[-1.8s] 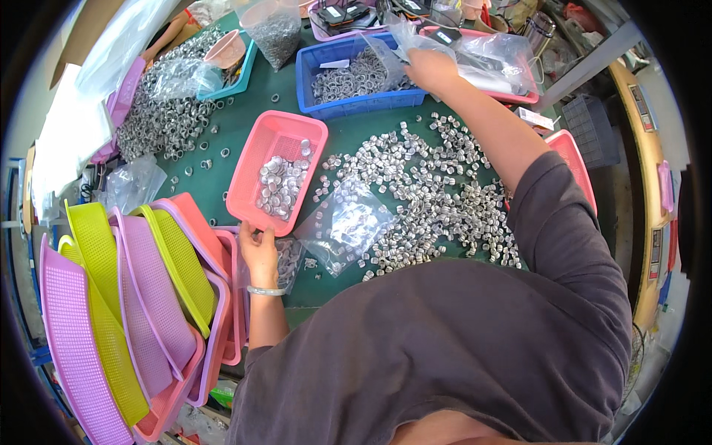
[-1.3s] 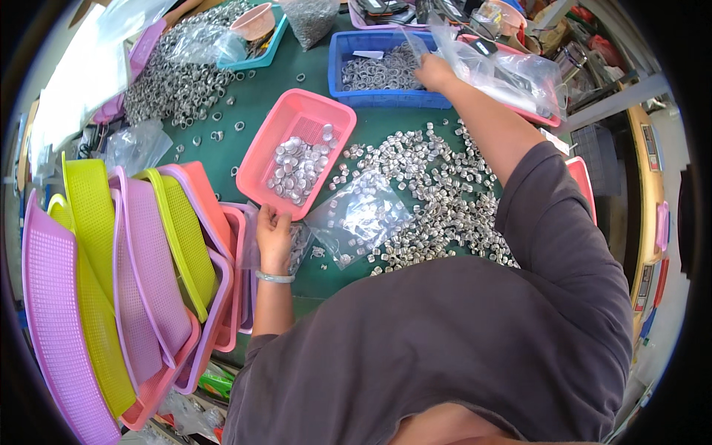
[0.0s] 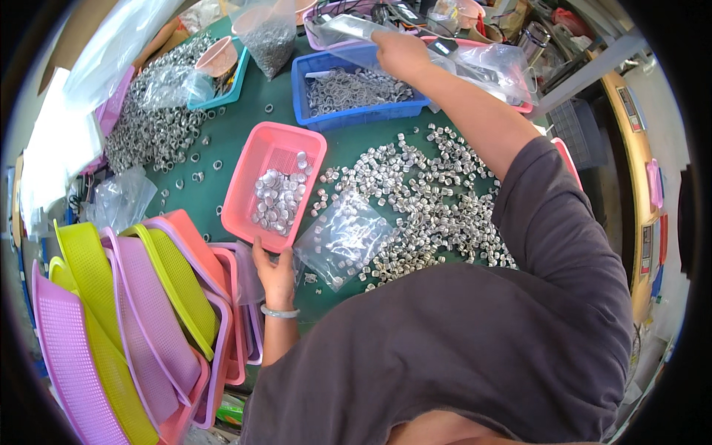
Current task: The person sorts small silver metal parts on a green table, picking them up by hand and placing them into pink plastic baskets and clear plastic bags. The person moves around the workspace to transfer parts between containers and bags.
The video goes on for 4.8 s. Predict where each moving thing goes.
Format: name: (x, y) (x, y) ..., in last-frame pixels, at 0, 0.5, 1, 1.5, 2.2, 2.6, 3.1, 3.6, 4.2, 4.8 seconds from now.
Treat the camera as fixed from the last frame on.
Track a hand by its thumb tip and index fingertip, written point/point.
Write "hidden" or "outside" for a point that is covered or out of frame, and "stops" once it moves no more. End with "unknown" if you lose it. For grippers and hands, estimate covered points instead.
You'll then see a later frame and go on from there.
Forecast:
clear plastic container: (354, 28) (404, 181) (425, 192) (440, 194) (439, 176) (449, 165) (409, 152) (376, 112) (381, 66) (388, 75)
pink plastic basket: (567, 161) (567, 161) (549, 189) (558, 171) (510, 146) (557, 140) (582, 207) (552, 183) (554, 188) (561, 186)
left hand: (284, 249)/(258, 236) (334, 168)/(323, 146) (370, 210)/(371, 191) (396, 202)/(390, 166) (411, 186)/(400, 150) (406, 178)/(394, 144) (369, 179)/(350, 148) (346, 150)/(332, 127) (381, 80)/(352, 76) (366, 86)/(362, 89)
right hand: (381, 50)/(380, 45) (437, 176)/(441, 175) (566, 222)/(561, 226) (589, 212)/(605, 182) (562, 182)/(551, 137) (614, 193)/(627, 164) (581, 250)/(590, 240) (576, 225)/(583, 241) (582, 225)/(593, 228) (574, 191)/(583, 178)

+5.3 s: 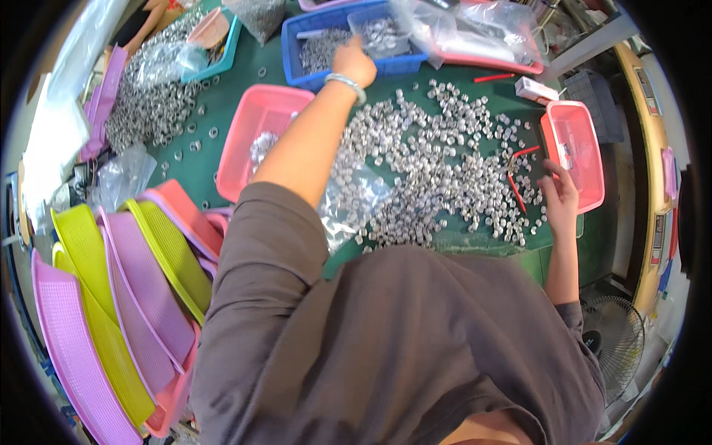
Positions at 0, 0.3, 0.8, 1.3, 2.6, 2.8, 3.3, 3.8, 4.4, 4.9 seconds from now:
pink plastic basket: (258, 138) (258, 138) (258, 138) (258, 138) (258, 138) (258, 138) (258, 138) (272, 151) (279, 93) (282, 34)
clear zip bag: (354, 204) (354, 204) (354, 204) (329, 194) (336, 216) (337, 220) (326, 200) (254, 248) (238, 236) (258, 136)
left hand: (361, 56)/(358, 46) (262, 189)/(256, 185) (273, 211)/(278, 213) (378, 204)/(368, 184) (318, 233)/(302, 199) (321, 241)/(321, 209) (302, 243)/(302, 234) (244, 270)/(240, 262) (227, 257)/(226, 253) (244, 131)/(247, 131)
right hand: (546, 179)/(547, 162) (490, 183)/(487, 167) (444, 195)/(440, 182) (388, 166)/(385, 158) (336, 199)/(357, 209) (335, 216)/(351, 217) (326, 177)/(340, 183) (291, 103)/(309, 96) (318, 56)/(304, 38) outside

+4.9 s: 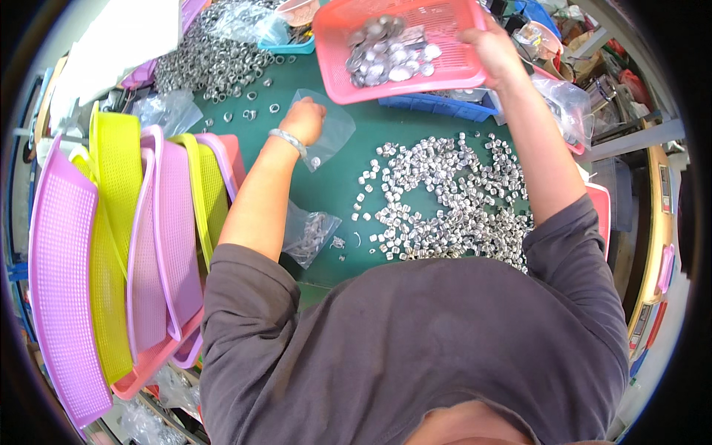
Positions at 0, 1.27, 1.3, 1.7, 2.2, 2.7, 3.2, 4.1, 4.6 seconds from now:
pink plastic basket: (400, 47) (374, 142) (373, 147) (381, 152) stops
clear zip bag: (325, 128) (290, 78) (297, 80) (327, 97) (346, 110) (349, 125) (340, 125) (362, 170) (359, 172)
round silver metal cap: (315, 162) (340, 121) (348, 122) (392, 134) (408, 143) (419, 139) (414, 139) (413, 147) (422, 142)
left hand: (316, 118)/(318, 119) (252, 56)/(251, 61) (253, 54)/(253, 59) (266, 36)/(277, 45) (275, 30)/(289, 38) (252, 99)/(292, 82) (264, 96)/(267, 104) (390, 165)/(397, 151) (389, 159)/(404, 164)
right hand: (460, 32)/(460, 9) (420, 146)/(421, 112) (416, 150)/(418, 117) (421, 140)/(430, 112) (422, 146)/(410, 141) (432, 141)/(422, 138) (428, 140)/(421, 140) (426, 146)/(418, 145) (431, 142)/(425, 141)

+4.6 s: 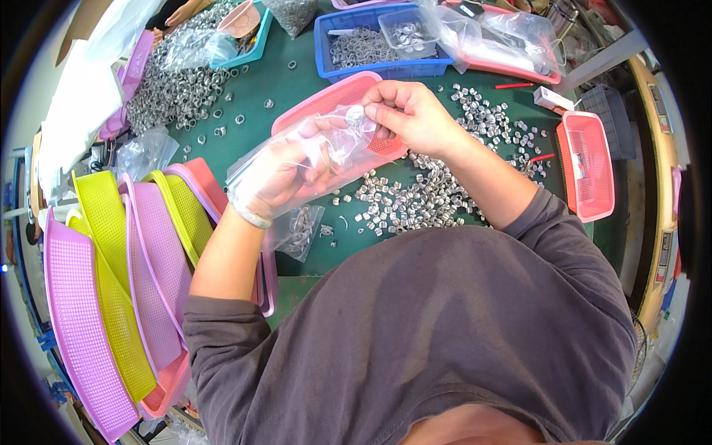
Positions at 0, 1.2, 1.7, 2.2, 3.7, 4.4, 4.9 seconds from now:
pink plastic basket: (337, 131) (337, 131) (337, 131) (337, 131) (339, 134) (355, 53) (286, 48)
clear zip bag: (300, 161) (337, 127) (347, 113) (362, 96) (242, 137) (281, 144) (299, 142)
round silver metal cap: (355, 113) (281, 146) (291, 140) (297, 144) hidden hidden hidden
left hand: (322, 141)/(342, 140) (283, 143)/(276, 151) (294, 146)/(283, 137) (293, 150)/(284, 135) (247, 170)/(242, 172) (269, 145)/(270, 143) (289, 124)/(291, 121)
right hand: (366, 110)/(361, 111) (397, 92)/(393, 93) (409, 96)/(406, 98) (419, 92)/(415, 94) (386, 118)/(395, 116) (436, 36)/(429, 4) (326, 23)/outside

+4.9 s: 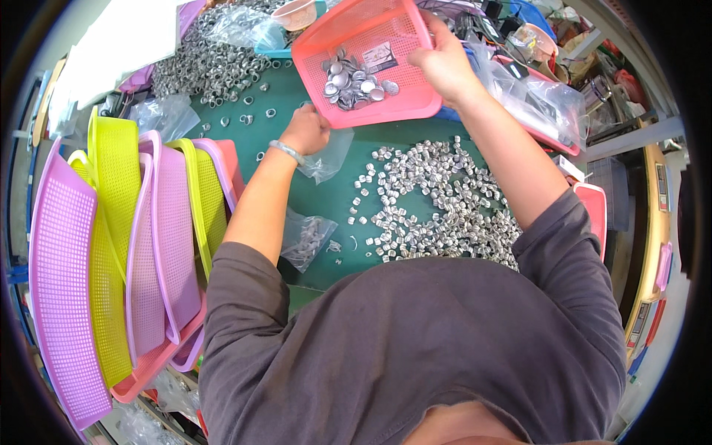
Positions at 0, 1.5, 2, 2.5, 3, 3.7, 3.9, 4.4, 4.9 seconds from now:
pink plastic basket: (368, 61) (327, 72) (324, 77) (321, 87) (318, 98) (315, 100) (308, 102) (293, 108) (269, 111)
clear zip bag: (329, 154) (313, 165) (312, 167) (308, 172) stops
left hand: (325, 133)/(327, 130) (314, 144)/(317, 136) (313, 144)/(314, 136) (303, 149)/(304, 145) (294, 152)/(294, 151) (295, 148)/(295, 145) (293, 151)/(291, 149) stops
right hand: (407, 51)/(411, 13) (353, 61)/(356, 17) (350, 68)/(347, 23) unknown

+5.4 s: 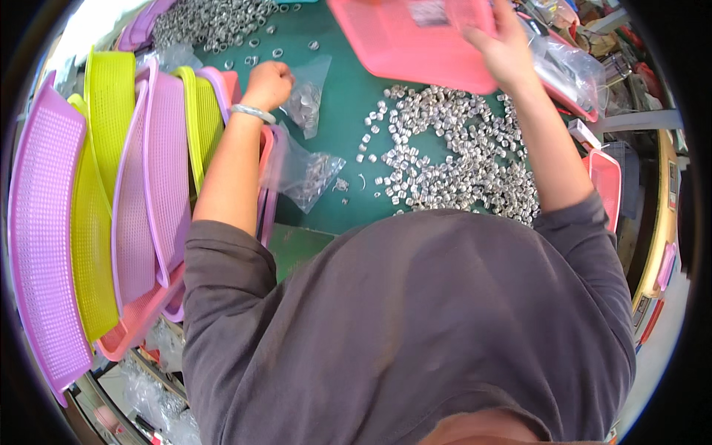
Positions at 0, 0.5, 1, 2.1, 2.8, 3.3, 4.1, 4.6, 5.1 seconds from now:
clear plastic container: (474, 20) (474, 20) (478, 23) (383, 237) (171, 304) (128, 296) (87, 234) (69, 200) (57, 178)
pink plastic basket: (417, 33) (422, 131) (428, 133) (428, 133) (428, 133) hidden hidden hidden hidden
clear zip bag: (304, 98) (309, 97) (333, 85) (206, 371) (186, 352) (156, 341) (98, 268) (83, 241) (69, 216)
left hand: (292, 78)/(289, 80) (289, 90)/(284, 92) (312, 57)/(312, 63) (196, 372)/(200, 372) (177, 356)/(180, 355) (153, 354)/(156, 353) (94, 270)/(96, 271) (78, 245)/(79, 246) (61, 218)/(62, 219)
right hand: (472, 20)/outside (470, 141)/(475, 133) (491, 48)/(488, 32) (450, 248)/(452, 245) (197, 303)/(196, 298) (142, 288)/(138, 283) (95, 238)/(95, 235) (76, 204)/(76, 201) (64, 179)/(61, 177)

